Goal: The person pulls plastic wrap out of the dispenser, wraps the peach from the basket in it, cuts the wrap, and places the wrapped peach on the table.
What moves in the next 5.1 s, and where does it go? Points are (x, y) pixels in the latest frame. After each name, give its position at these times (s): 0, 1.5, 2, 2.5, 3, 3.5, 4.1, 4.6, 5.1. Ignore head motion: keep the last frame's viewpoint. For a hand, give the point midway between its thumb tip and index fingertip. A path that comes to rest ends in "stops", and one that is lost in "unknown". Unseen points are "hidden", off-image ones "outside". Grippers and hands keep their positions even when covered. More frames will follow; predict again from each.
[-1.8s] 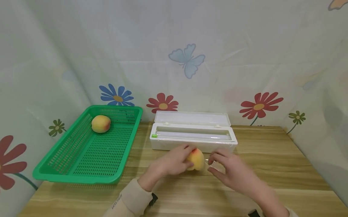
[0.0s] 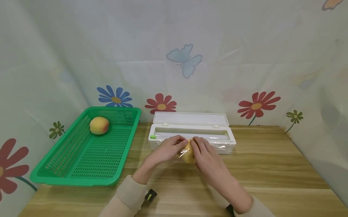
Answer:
yellow-red peach: (189, 151) (191, 146) (192, 143) (190, 139) stops
clear plastic wrap sheet: (190, 148) (193, 144) (193, 142) (192, 138) (197, 135) (197, 134) (197, 134) stops
right hand: (196, 150) (196, 145) (195, 143) (198, 137) (227, 133) (223, 138) (223, 140) stops

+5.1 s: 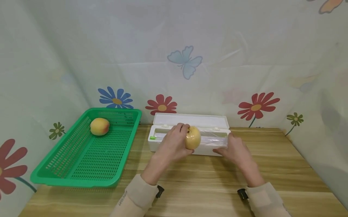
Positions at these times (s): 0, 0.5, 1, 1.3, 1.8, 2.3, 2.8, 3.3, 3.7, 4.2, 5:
yellow-red peach: (191, 138) (192, 143) (192, 148) (193, 151) (193, 160) (194, 167) (194, 174) (195, 181) (195, 187) (195, 191) (191, 188)
clear plastic wrap sheet: (200, 137) (200, 141) (201, 146) (202, 149) (202, 155) (202, 159) (202, 165) (200, 168) (200, 170) (195, 166) (193, 170)
left hand: (193, 139) (194, 143) (195, 148) (195, 151) (196, 159) (196, 166) (198, 174) (199, 181) (199, 186) (198, 190) (194, 188)
right hand: (221, 142) (221, 142) (222, 143) (222, 143) (221, 143) (221, 142) (221, 142) (221, 142) (221, 141) (224, 143) (219, 163)

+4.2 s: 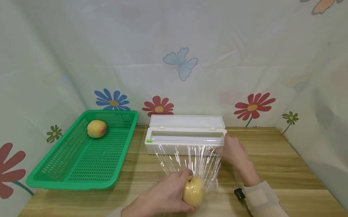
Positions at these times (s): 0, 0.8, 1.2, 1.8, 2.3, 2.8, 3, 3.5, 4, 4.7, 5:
yellow-red peach: (192, 192) (189, 189) (189, 185) (191, 184) (190, 182) (189, 178) (188, 176) (187, 171) (187, 167) (186, 163) (187, 162)
clear plastic wrap sheet: (192, 167) (190, 171) (191, 170) (192, 172) (191, 171) (190, 168) (190, 167) (188, 166) (188, 163) (185, 159) (186, 159)
left hand: (195, 191) (192, 189) (190, 182) (186, 180) (182, 172) (183, 168) (182, 167) (175, 165) (171, 162) (163, 148) (157, 147)
right hand: (221, 143) (216, 163) (207, 185) (212, 183) (216, 181) (191, 176) (190, 176) (191, 168) (192, 163) (190, 165) (191, 162)

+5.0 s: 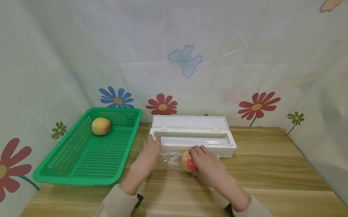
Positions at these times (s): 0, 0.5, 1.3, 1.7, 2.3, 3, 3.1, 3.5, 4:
yellow-red peach: (190, 161) (191, 158) (191, 150) (191, 145) (194, 140) (192, 138) (192, 138) (193, 138) (193, 141)
clear plastic wrap sheet: (189, 158) (189, 154) (188, 147) (188, 145) (190, 140) stops
left hand: (160, 145) (159, 142) (161, 141) (161, 141) (159, 139) (163, 138) stops
right hand: (194, 161) (194, 155) (192, 147) (192, 144) (195, 142) (193, 138) (194, 138) (195, 136) (195, 139)

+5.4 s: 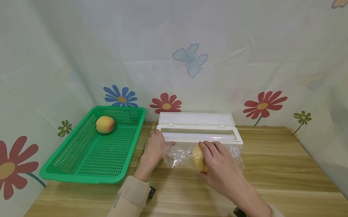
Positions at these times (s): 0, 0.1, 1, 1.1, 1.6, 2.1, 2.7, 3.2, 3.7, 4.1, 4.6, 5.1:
yellow-red peach: (202, 158) (202, 160) (199, 164) (201, 164) (199, 162) (199, 163) (198, 158) stops
right hand: (203, 155) (203, 157) (202, 163) (202, 162) (200, 161) (200, 161) (199, 155) (199, 155) (190, 140) (172, 135) (167, 138) (166, 139)

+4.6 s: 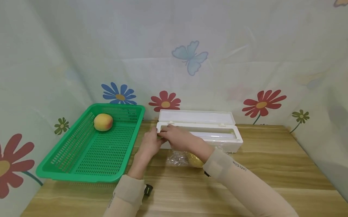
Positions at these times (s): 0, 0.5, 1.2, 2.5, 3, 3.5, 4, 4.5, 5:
right hand: (166, 137) (165, 138) (167, 134) (178, 135) (196, 136) (212, 137) (221, 138) (236, 139) (239, 139)

